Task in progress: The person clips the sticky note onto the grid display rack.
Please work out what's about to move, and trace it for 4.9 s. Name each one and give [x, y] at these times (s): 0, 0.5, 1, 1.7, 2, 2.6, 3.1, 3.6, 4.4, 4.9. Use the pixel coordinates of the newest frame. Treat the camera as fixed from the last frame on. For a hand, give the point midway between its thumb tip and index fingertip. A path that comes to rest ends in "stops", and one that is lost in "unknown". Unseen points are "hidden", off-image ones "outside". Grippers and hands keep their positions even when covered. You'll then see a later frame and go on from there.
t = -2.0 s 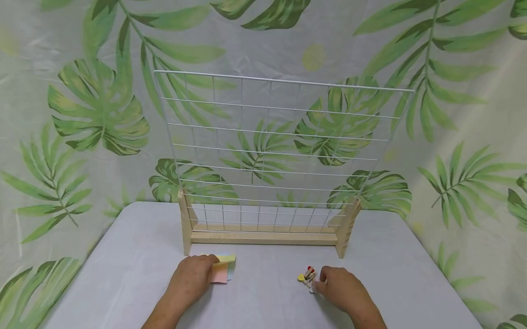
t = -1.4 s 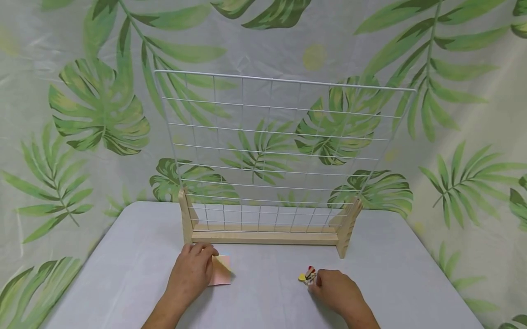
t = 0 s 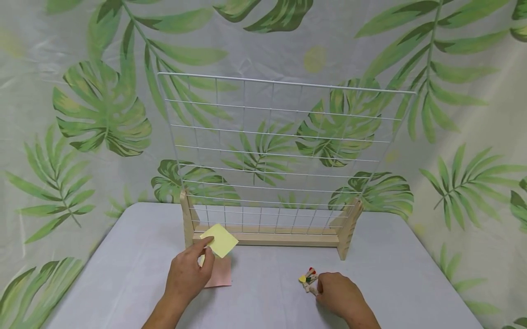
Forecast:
yellow sticky note: [219, 240] [216, 236] [216, 240] [214, 242] [216, 240] [223, 222] [230, 216] [233, 204] [235, 200] [234, 199]
wooden clip with pale decoration: [314, 288] [315, 288] [313, 281] [312, 277] [312, 277] [311, 276] [312, 275] [312, 274] [291, 256] [268, 222]
left hand: [215, 242] [219, 241] [215, 239] [210, 233] [213, 228] [216, 218] [221, 212] [224, 205] stops
right hand: [321, 295] [322, 291] [319, 282] [314, 277] [314, 276] [314, 276] [315, 274] [315, 274] [295, 251] [274, 221]

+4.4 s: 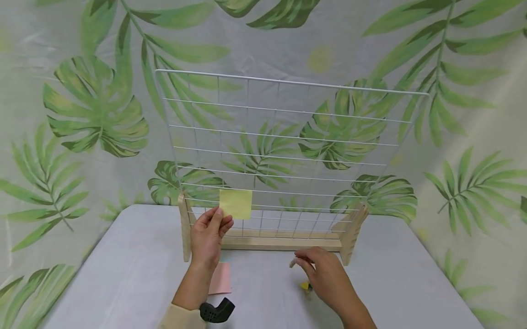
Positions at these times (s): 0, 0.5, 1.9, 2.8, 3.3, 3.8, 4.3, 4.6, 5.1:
wooden clip with pale decoration: [294, 262] [270, 227] [243, 191] [240, 189] stops
right hand: [298, 258] [277, 226] [249, 189] [243, 187] [244, 182] [251, 193] [257, 226] [274, 244] [314, 257]

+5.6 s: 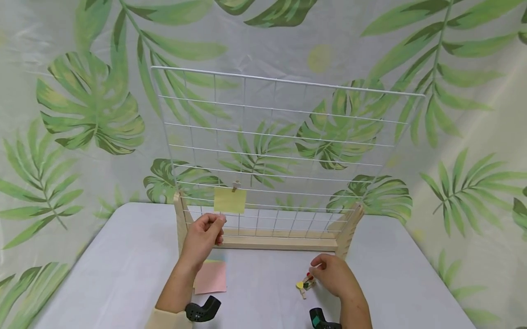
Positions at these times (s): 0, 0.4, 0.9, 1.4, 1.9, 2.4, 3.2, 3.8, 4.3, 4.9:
left hand: [229, 220] [227, 241] [211, 266] [214, 274] [214, 275] [213, 274] [216, 274] [218, 273] [217, 270] [214, 267]
right hand: [314, 267] [315, 267] [316, 268] [316, 273] [314, 275] [307, 278] [303, 285] [303, 284] [304, 284] [304, 280]

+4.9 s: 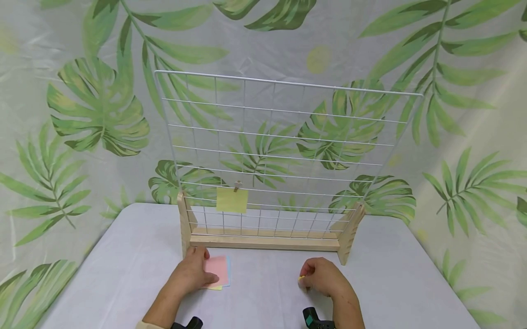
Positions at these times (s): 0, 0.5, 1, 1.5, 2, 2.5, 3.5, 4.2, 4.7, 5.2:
pink sticky note: [214, 271] [214, 274] [214, 273] [219, 263] [227, 253] [233, 240] [263, 226] [269, 218] stops
wooden clip with yellow decoration: [302, 281] [303, 276] [304, 275] [307, 275] [306, 275] [305, 275] [303, 276] [303, 275] [296, 253] [289, 240]
left hand: [217, 266] [216, 259] [216, 257] [217, 253] [221, 250] [224, 240] [253, 233] [259, 225] stops
right hand: [305, 279] [306, 272] [306, 272] [309, 271] [309, 272] [307, 272] [306, 272] [306, 269] [299, 249] [294, 237]

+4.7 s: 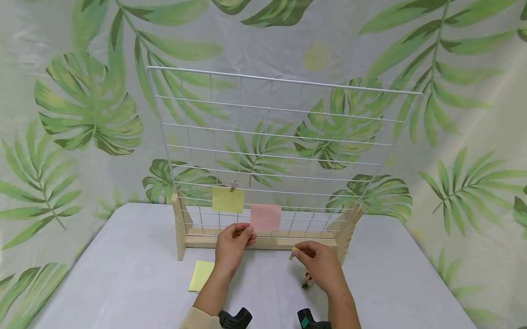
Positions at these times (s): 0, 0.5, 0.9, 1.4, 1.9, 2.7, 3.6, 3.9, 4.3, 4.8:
wooden clip with yellow decoration: [293, 253] [286, 241] [282, 225] [275, 207] [272, 204] stops
right hand: [296, 249] [292, 237] [288, 222] [281, 206] [276, 202] [274, 203] [273, 200] [275, 203] [280, 216] [287, 244]

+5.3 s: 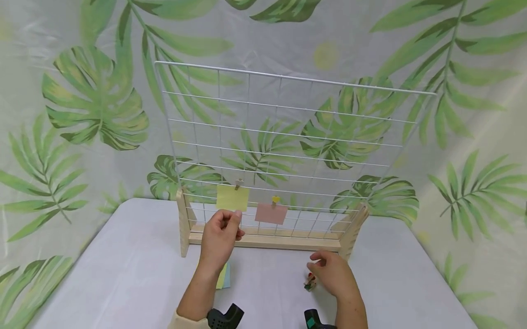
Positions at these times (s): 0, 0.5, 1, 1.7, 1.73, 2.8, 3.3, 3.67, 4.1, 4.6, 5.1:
left hand: [245, 216] [233, 216] [230, 227] [211, 263] [210, 264] [207, 271] [208, 270] [211, 268] [213, 269] [215, 267] [216, 260]
right hand: [312, 260] [318, 269] [315, 269] [319, 268] [320, 268] [319, 270] [317, 271] [313, 274] [313, 275] stops

